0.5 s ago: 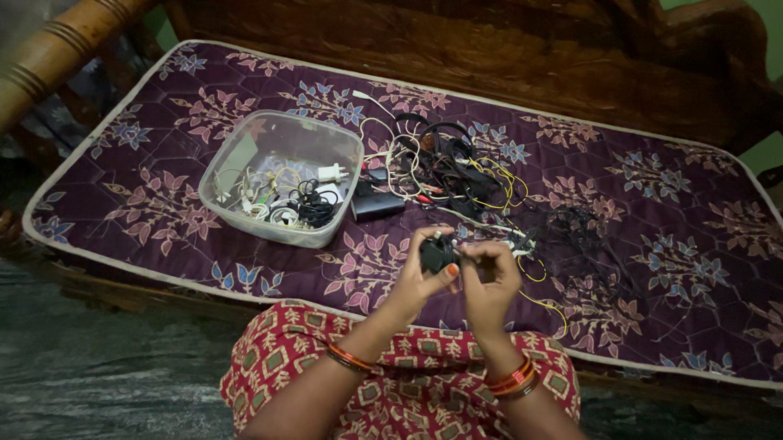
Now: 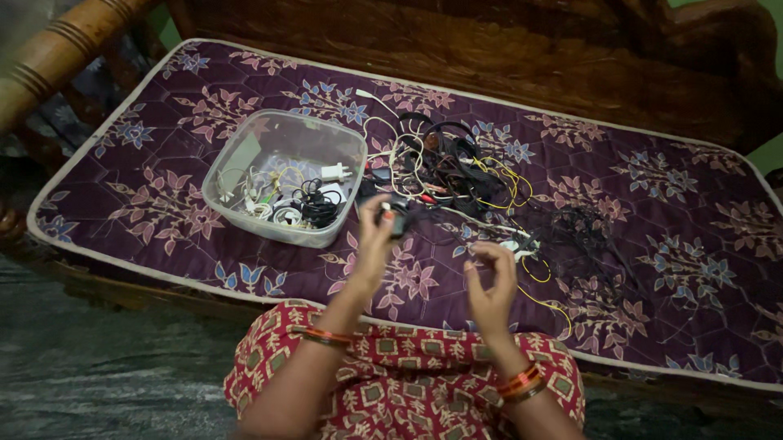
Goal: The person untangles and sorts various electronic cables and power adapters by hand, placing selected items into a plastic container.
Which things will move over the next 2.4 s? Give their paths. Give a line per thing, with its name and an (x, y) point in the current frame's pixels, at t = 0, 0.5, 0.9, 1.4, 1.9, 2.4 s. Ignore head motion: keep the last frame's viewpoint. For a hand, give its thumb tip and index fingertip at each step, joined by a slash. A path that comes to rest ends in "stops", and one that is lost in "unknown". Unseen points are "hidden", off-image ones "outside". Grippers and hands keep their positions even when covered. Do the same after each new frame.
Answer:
black power adapter with wrapped cord: (395, 220) (252, 185) (265, 186) stops
thin black cable: hidden hidden hidden (421, 253) (378, 214) (445, 203)
left hand: (388, 213)/(385, 198) (281, 199)/(255, 176) (300, 200)/(270, 169) (408, 252)/(409, 246) (286, 175)/(305, 194) (377, 206)/(384, 198)
right hand: (470, 264)/(476, 252) (468, 251)/(474, 239) (426, 261)/(434, 232) (431, 253)/(432, 262) (456, 264)/(460, 265) (527, 207)/(501, 225)

